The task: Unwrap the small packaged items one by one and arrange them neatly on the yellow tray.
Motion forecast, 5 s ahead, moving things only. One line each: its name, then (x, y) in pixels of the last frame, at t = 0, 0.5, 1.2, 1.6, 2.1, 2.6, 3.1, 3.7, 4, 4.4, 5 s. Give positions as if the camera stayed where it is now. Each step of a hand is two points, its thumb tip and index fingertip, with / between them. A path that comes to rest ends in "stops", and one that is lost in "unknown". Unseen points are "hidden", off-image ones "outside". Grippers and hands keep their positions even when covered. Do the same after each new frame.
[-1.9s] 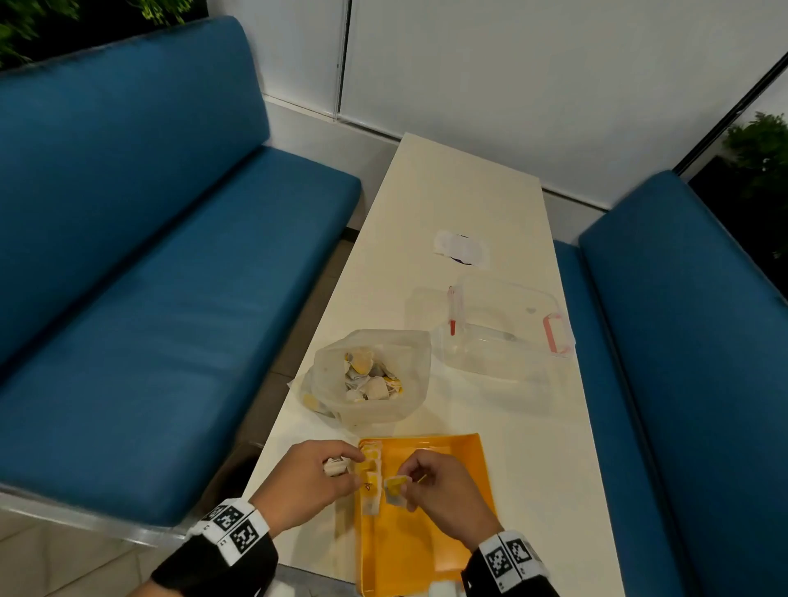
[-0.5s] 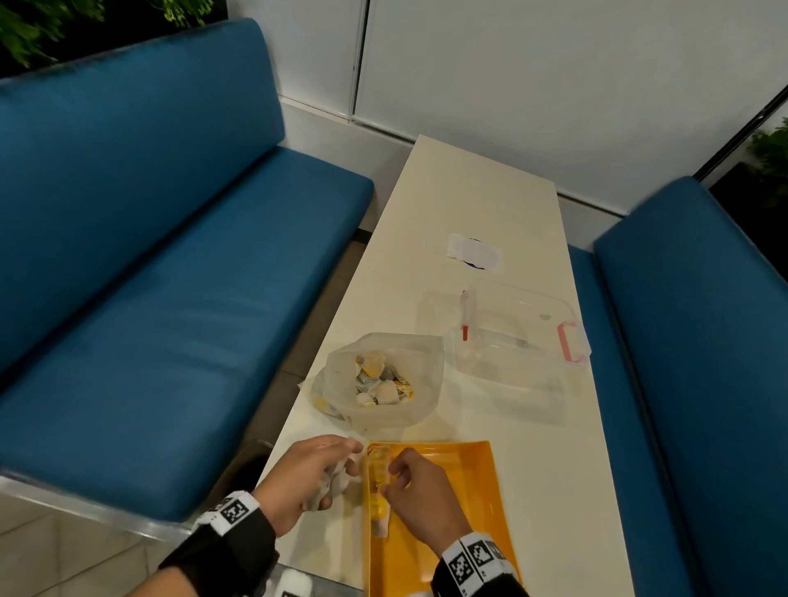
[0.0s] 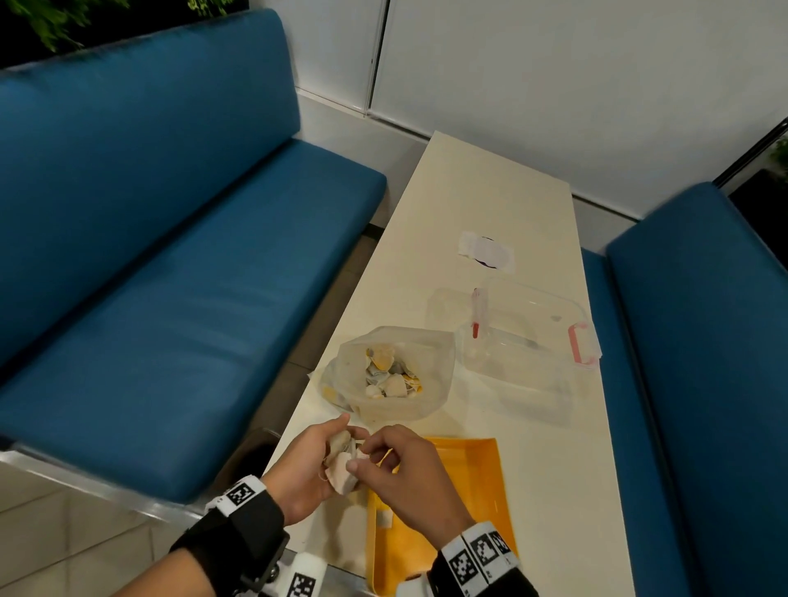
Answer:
small bunch of tea bags: (341, 463) (354, 462) (352, 456) (346, 451) (383, 454) (374, 452) (370, 454) (361, 481) (362, 476) (361, 478) (351, 462)
tea bag with yellow tag: hidden (363, 460) (387, 441) (417, 456) (409, 451) (406, 454) (411, 463) (385, 533) (384, 522) stops
left hand: (348, 415)/(370, 437) (366, 421)/(386, 431) (369, 428)/(373, 433) (370, 448)/(375, 444) (423, 482)/(425, 445) (405, 452)/(411, 454) (402, 457)/(408, 448) (384, 508)/(396, 449) (385, 505)/(378, 424) (383, 506)/(379, 424) (361, 420)/(380, 443)
right hand: (349, 463)/(360, 452) (366, 454)/(355, 444) (398, 434)/(395, 415) (425, 447)/(422, 440) (413, 444)/(419, 437) (410, 451)/(412, 447) (419, 464)/(424, 464) (392, 528)/(398, 516) (387, 513)/(394, 506) (395, 504)/(394, 497) (375, 464)/(378, 451)

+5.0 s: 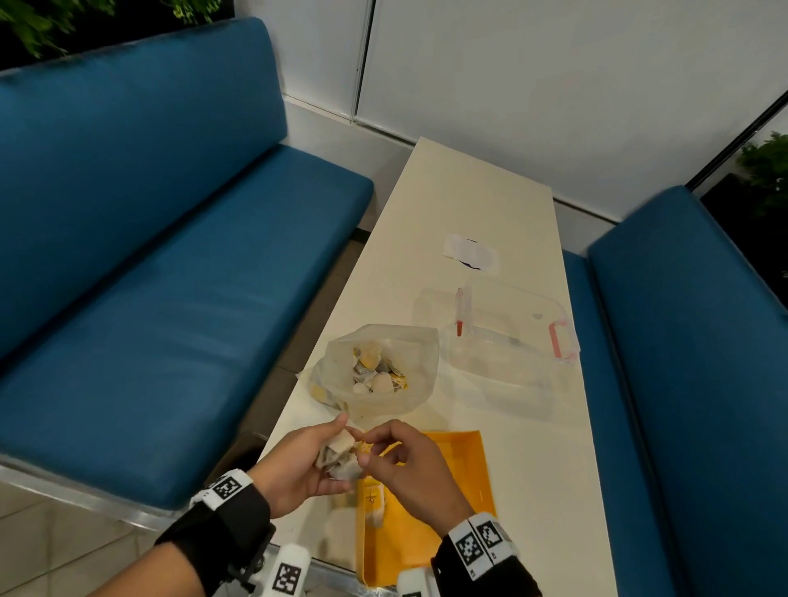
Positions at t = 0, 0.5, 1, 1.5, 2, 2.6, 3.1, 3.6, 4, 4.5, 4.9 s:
small bunch of tea bags: (339, 457) (347, 461) (347, 451) (341, 453) (338, 472) (341, 470) (342, 469) (339, 459) (345, 459) (343, 464) (325, 469)
tea bag with yellow tag: hidden (362, 450) (369, 435) (385, 434) (387, 510) (377, 517) stops
tea bag with yellow tag: hidden hidden hidden hidden hidden hidden hidden hidden hidden (370, 444) (377, 429)
left hand: (348, 415)/(366, 438) (362, 433)/(375, 440) (370, 439)/(377, 434) (360, 446)/(368, 436) (370, 470)/(362, 476) (369, 491)/(353, 489) (369, 491)/(356, 489) (335, 397)/(368, 445) (357, 408)/(386, 445) (362, 433)/(369, 449) (347, 436)/(349, 454)
right hand: (361, 457)/(364, 444) (363, 462)/(368, 446) (372, 441)/(375, 444) (393, 437)/(394, 439) (400, 511)/(399, 506) (386, 516)/(379, 513) (385, 506)/(378, 502) (346, 459)/(352, 445) (352, 450)/(356, 425) (375, 444)/(376, 421) (385, 428)/(393, 425)

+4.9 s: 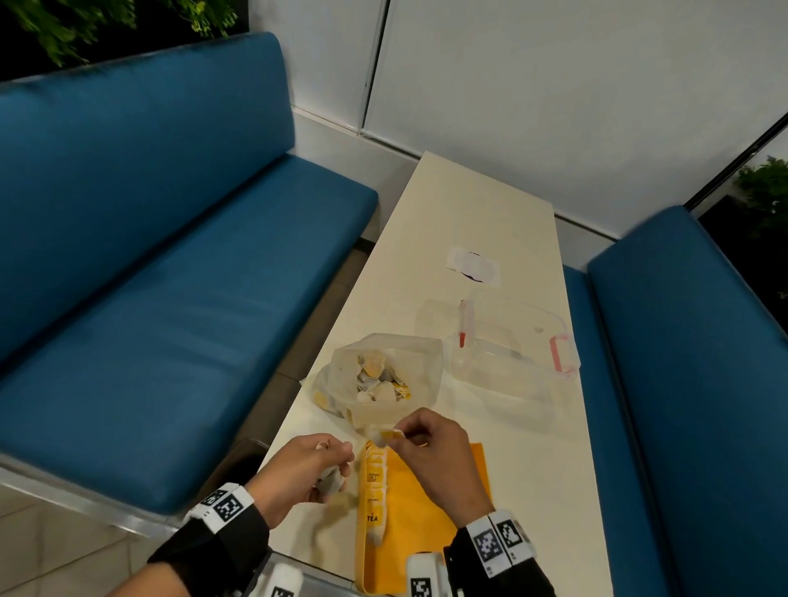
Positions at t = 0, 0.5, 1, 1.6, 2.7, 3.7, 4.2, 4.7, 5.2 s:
small bunch of tea bags: (329, 476) (338, 464) (359, 461) (343, 466) (345, 494) (342, 500) (333, 484) (333, 479) hidden
tea bag with yellow tag: (382, 437) (397, 476) (389, 460) (405, 482) (376, 529) (378, 536) stops
tea bag with yellow tag: hidden hidden hidden hidden hidden (355, 477) (360, 459) (369, 457) (390, 479)
left hand: (351, 443)/(352, 461) (371, 462)/(371, 460) (395, 466)/(391, 477) (375, 471)/(371, 471) (374, 506)/(363, 495) (361, 425)/(380, 460) (354, 462)/(350, 470) (371, 464)/(370, 460) (366, 469)/(363, 471)
right hand: (389, 436)/(397, 433) (403, 488)/(404, 479) (387, 463)/(390, 463) (409, 477)/(412, 484) (382, 522)/(381, 521) (365, 459)/(368, 458) (379, 461)/(361, 427) (369, 453)/(371, 448) (393, 474)/(399, 476)

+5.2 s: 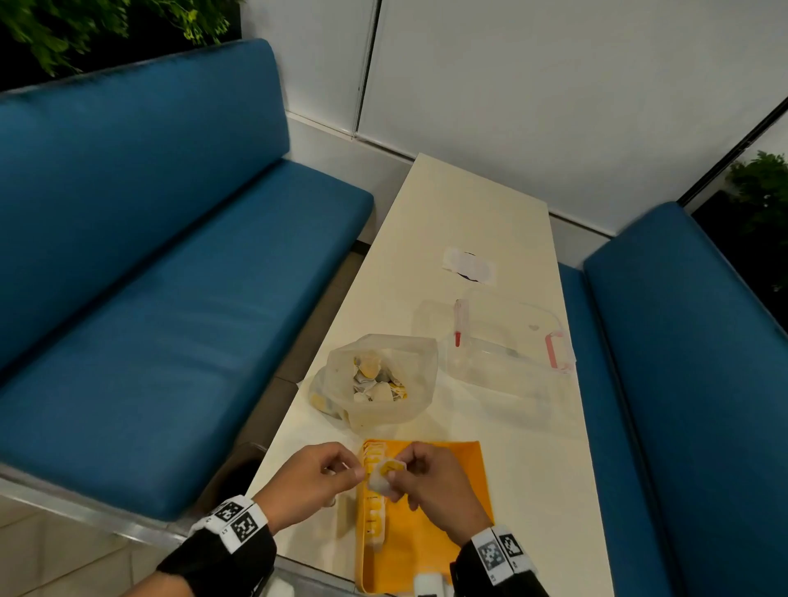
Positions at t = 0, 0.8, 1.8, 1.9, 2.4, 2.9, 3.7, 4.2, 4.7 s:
tea bag with yellow tag: (387, 478) (375, 529) (374, 551) (374, 551) (374, 551) (374, 551) (374, 551) (374, 551) hidden
tea bag with yellow tag: hidden hidden (343, 493) (343, 493) (347, 478) (368, 464) (371, 459) (382, 476) (380, 563)
left hand: (363, 469)/(360, 471) (372, 505)/(357, 497) (351, 421)/(370, 443) (355, 421)/(372, 442) (342, 421)/(365, 441) (382, 484)/(376, 460) (359, 463)/(371, 460) (362, 478)/(370, 459) (370, 534)/(379, 457)
right hand: (390, 473)/(396, 475) (380, 537)/(379, 530) (350, 473)/(353, 470) (347, 476)/(349, 471) (357, 467)/(363, 468) (373, 452)/(372, 440) (369, 463)/(373, 443) (387, 472)/(395, 472) (380, 564)/(381, 549)

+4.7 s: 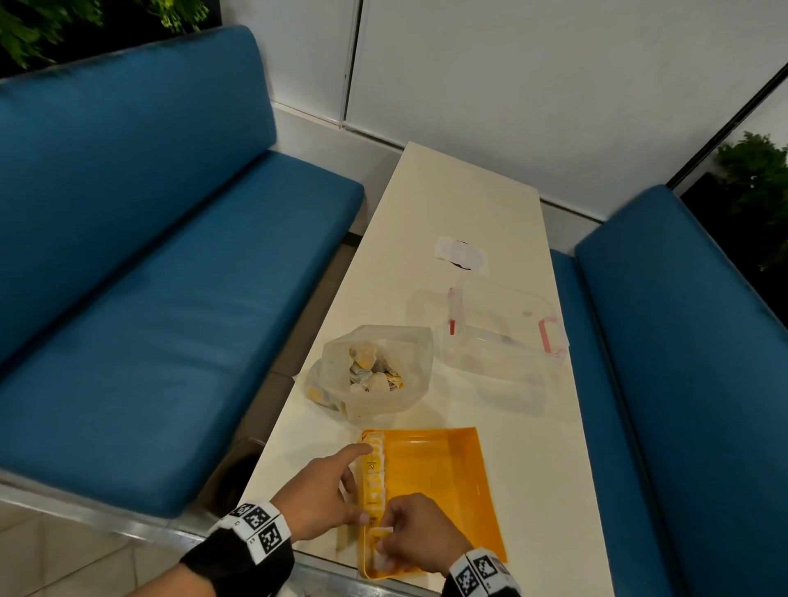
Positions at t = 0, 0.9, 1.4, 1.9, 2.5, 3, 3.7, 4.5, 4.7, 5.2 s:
translucent plastic bag: (373, 372) (373, 372) (395, 347) (397, 355) (396, 363) (396, 365) (402, 362) (394, 357) stops
large bunch of tea bags: hidden hidden hidden hidden hidden hidden hidden (338, 387) (338, 411) (348, 417)
left hand: (371, 522)/(377, 446) (381, 386)/(389, 384) (373, 382)/(394, 367) (406, 370)/(394, 365) (406, 368)/(396, 366) (404, 362)/(393, 374) (408, 352)/(407, 351) (355, 383)/(365, 367) (362, 410)/(370, 390) (372, 413)/(384, 390)
right hand: (382, 550)/(383, 536) (419, 394)/(438, 399) (430, 351)/(431, 361) (421, 361)/(423, 365) (424, 360)/(427, 365) (430, 359)/(429, 365) (448, 352)/(446, 355) (426, 366)/(439, 344) (384, 392)/(384, 374) (390, 408)/(384, 395)

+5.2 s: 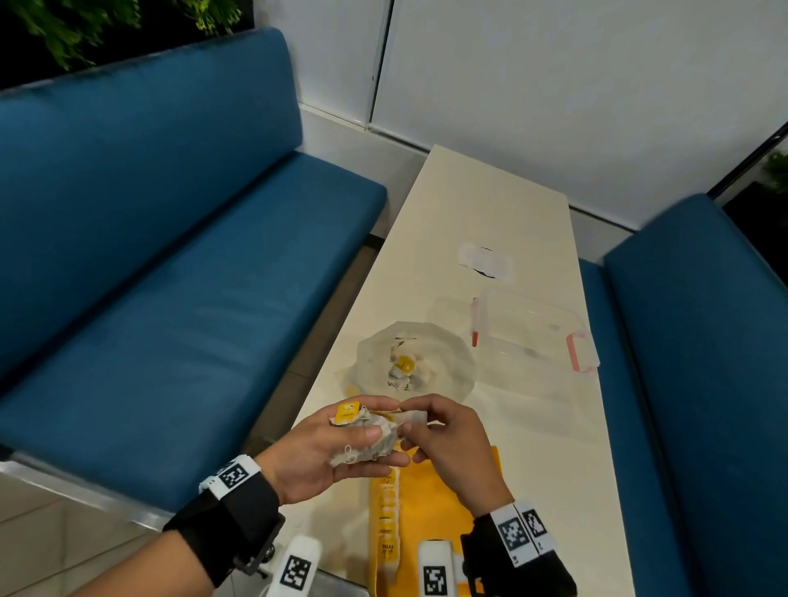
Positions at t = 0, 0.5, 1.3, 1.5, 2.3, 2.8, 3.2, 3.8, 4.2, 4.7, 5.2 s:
large bunch of tea bags: (364, 434) (352, 434) (356, 444) (356, 452) (345, 489) (357, 507) (356, 510) (354, 509) (354, 509) (353, 507) (346, 502)
tea bag with yellow tag: (410, 421) (426, 413) (389, 436) (390, 441) (412, 528) (394, 577) (391, 577) stops
left hand: (390, 433)/(403, 407) (380, 423)/(382, 423) (387, 443)/(390, 440) (385, 451)/(387, 448) (372, 490)/(363, 493) (384, 511)/(369, 511) (382, 508)/(367, 517) (377, 508)/(365, 513) (379, 510)/(368, 512) (378, 521)/(381, 504) (375, 507)/(374, 482)
right hand: (408, 424)/(402, 410) (424, 416)/(417, 408) (396, 429)/(397, 431) (398, 432)/(399, 435) (416, 512)/(420, 514) (396, 566)/(397, 563) (385, 594)/(398, 554) (379, 571)/(394, 533) (389, 568)/(386, 558) (365, 497)/(358, 476) (379, 451)/(372, 442)

